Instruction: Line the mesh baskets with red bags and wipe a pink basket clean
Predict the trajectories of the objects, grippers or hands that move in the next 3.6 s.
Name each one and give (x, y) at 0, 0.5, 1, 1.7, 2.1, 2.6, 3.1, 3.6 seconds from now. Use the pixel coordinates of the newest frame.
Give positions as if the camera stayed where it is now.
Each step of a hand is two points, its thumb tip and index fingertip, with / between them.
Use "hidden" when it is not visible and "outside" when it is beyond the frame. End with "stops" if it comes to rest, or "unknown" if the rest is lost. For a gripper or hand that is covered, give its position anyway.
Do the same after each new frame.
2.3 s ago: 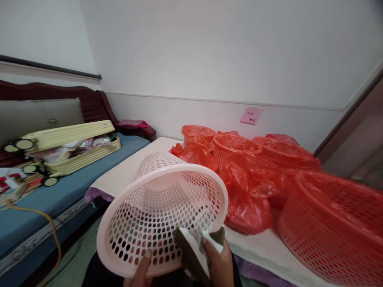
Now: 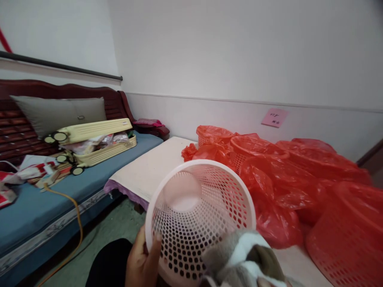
pale pink mesh basket: (199, 219) (216, 234) (215, 234) (215, 233) (215, 228) (207, 223) (212, 227) (217, 231)
brown and white striped cloth: hidden hidden hidden (194, 250) (188, 239) (176, 217) (185, 210) (194, 248)
left hand: (159, 231)/(157, 218) (176, 246)/(176, 232) (170, 246)/(171, 233) (169, 227)/(171, 216) (170, 220)/(168, 209) (163, 238)/(167, 234) (165, 237)/(168, 243) (167, 219)/(165, 229)

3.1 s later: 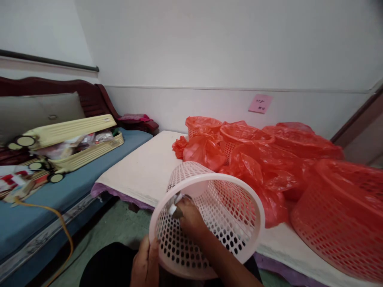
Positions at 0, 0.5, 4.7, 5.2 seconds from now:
brown and white striped cloth: (178, 206) (188, 243) hidden hidden
left hand: (156, 239)/(161, 244) (157, 220)/(156, 231) unknown
right hand: (181, 216)/(175, 210) (185, 264)/(191, 265) (182, 210)/(177, 203) (193, 222)/(184, 205)

